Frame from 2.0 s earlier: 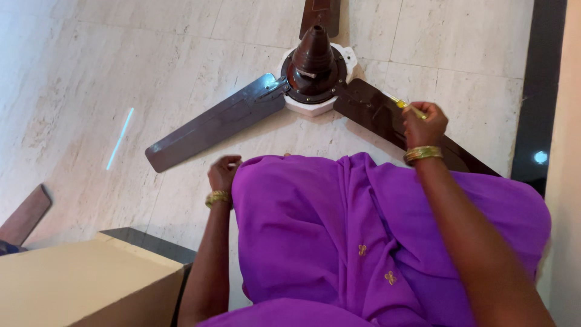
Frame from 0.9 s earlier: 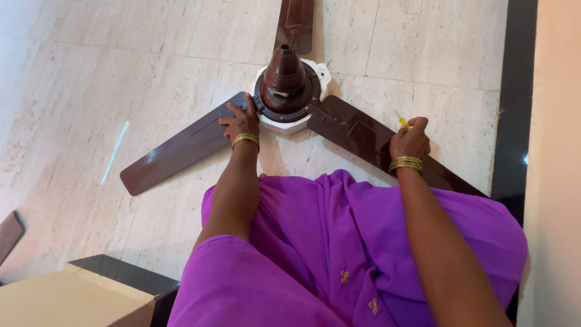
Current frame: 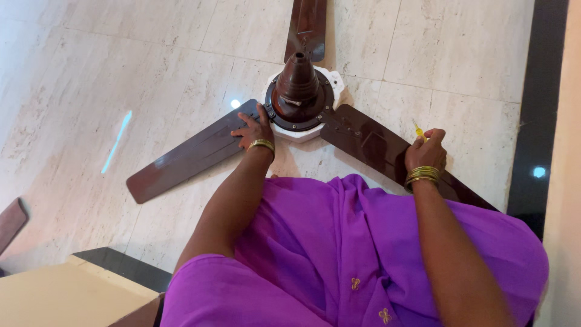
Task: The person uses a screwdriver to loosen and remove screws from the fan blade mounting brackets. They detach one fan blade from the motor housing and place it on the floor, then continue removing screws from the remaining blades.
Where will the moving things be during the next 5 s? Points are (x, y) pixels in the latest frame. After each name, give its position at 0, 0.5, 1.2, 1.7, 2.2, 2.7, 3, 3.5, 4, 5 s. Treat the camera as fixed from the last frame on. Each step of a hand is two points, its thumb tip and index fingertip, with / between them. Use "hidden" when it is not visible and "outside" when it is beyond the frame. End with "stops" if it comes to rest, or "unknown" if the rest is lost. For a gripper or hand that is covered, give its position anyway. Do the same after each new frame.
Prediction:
yellow-handled screwdriver: (420, 134) (413, 116) (416, 114) (394, 120) (354, 129) (237, 92) (249, 94) (249, 95) (253, 93) (248, 88)
left hand: (260, 133)/(257, 102) (315, 90)/(283, 48) (310, 106)/(286, 73) (304, 105)/(264, 63) (345, 130)/(351, 112) (250, 90)/(242, 88) (256, 93)/(251, 91) (255, 94)/(251, 91) (266, 89)/(256, 91) (253, 83)/(240, 84)
right hand: (420, 138)/(430, 135) (415, 121)/(422, 119) (418, 120)/(424, 118) (393, 118)/(399, 116) (348, 138)/(357, 123) (342, 162)/(358, 123) (346, 161)/(355, 125) stops

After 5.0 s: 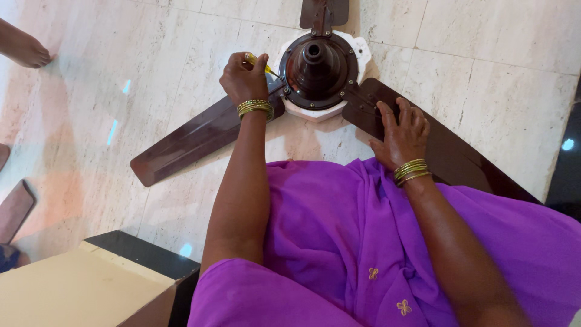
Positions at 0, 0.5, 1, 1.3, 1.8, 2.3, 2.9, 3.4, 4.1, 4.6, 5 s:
yellow-handled screwdriver: (260, 64) (263, 64) (271, 61) (276, 62) (270, 79) stops
left hand: (265, 57)/(251, 60) (267, 57)/(256, 55) (277, 59)/(270, 52) (281, 63)/(275, 55) (273, 73)/(264, 69) (280, 76)/(271, 73) (283, 76)/(270, 76) (282, 75)/(270, 79) (286, 75)/(273, 76) stops

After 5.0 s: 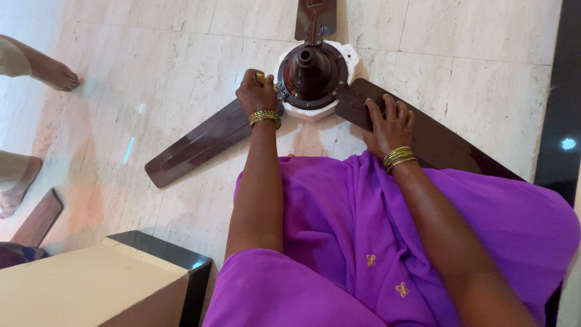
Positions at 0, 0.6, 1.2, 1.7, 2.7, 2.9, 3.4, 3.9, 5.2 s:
left hand: (272, 76)/(263, 77) (269, 78)/(262, 63) (275, 75)/(265, 69) (273, 75)/(262, 61) (268, 77)/(257, 75) (269, 80)/(259, 78) (266, 79)/(256, 79) (271, 75)/(260, 71) (264, 80)/(256, 80)

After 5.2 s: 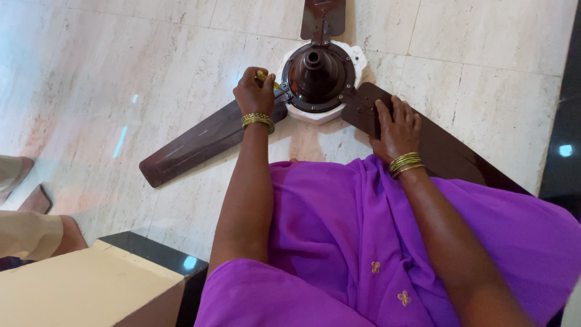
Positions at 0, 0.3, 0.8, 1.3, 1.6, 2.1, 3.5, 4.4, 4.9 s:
yellow-handled screwdriver: (271, 83) (272, 82) (262, 85) (324, 106) (357, 117) (371, 110) (398, 113) (397, 127) (396, 140)
left hand: (273, 75)/(264, 75) (281, 81)/(272, 78) (269, 81)/(261, 81) (334, 106)/(328, 101) (365, 124)/(359, 115) (358, 105)/(346, 96) (256, 194)/(250, 184) (273, 204)/(252, 192) (283, 209)/(253, 194)
right hand: (369, 138)/(379, 100) (369, 138)/(378, 100) (371, 139)/(378, 101) (356, 139)/(366, 108) (352, 134)/(358, 114) (365, 115)/(367, 108) (397, 113)/(405, 112) (394, 131)/(398, 120) (393, 142)/(396, 130)

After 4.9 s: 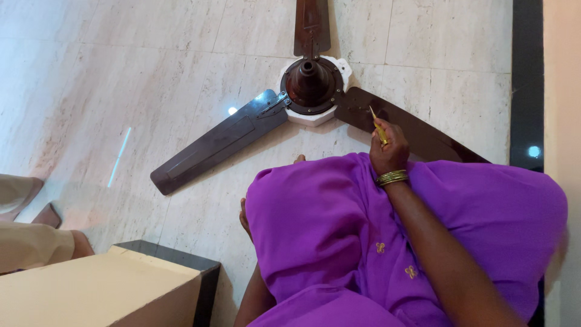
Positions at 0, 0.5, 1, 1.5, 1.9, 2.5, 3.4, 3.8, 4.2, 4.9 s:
yellow-handled screwdriver: (379, 130) (377, 124) (366, 77) (338, 49) (331, 39) (372, 66) (398, 107) (383, 102) (365, 88) (343, 84)
left hand: (285, 202)/(257, 189) (283, 209)/(257, 195) (272, 207)/(253, 195) (277, 204)/(258, 192) (279, 205)/(263, 194) (275, 201)/(260, 188) (270, 197)/(262, 186) (259, 196)/(252, 186) (235, 197)/(232, 188) (287, 93)/(279, 82)
right hand: (377, 132)/(378, 121) (374, 126)/(377, 115) (363, 82)/(363, 70) (333, 53)/(347, 45) (318, 38)/(334, 39) (363, 67)/(365, 57) (385, 109)/(390, 103) (368, 110)/(373, 101) (350, 99)/(355, 88) (332, 95)/(337, 84)

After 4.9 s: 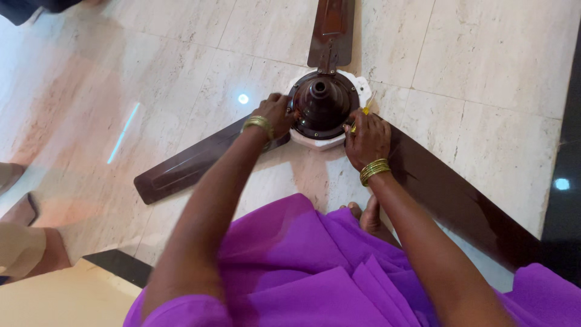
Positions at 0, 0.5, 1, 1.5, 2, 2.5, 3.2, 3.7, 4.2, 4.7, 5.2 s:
yellow-handled screwdriver: (361, 116) (369, 90) (362, 75) (366, 78) (385, 92) (377, 103) (375, 105) (369, 102) (362, 99) stops
left hand: (295, 115)/(287, 100) (296, 86)/(293, 79) (294, 86)/(292, 81) (293, 93)/(288, 84) (316, 127)/(295, 112) (318, 131)/(296, 114) stops
right hand: (346, 127)/(354, 115) (354, 103)/(359, 91) (350, 87)/(354, 79) (357, 81)/(361, 70) (375, 82)/(378, 89) (368, 103)/(373, 100) (367, 103)/(372, 101) (362, 103)/(363, 83) (361, 101)/(360, 90) (360, 103)/(360, 94) (358, 97)/(362, 90)

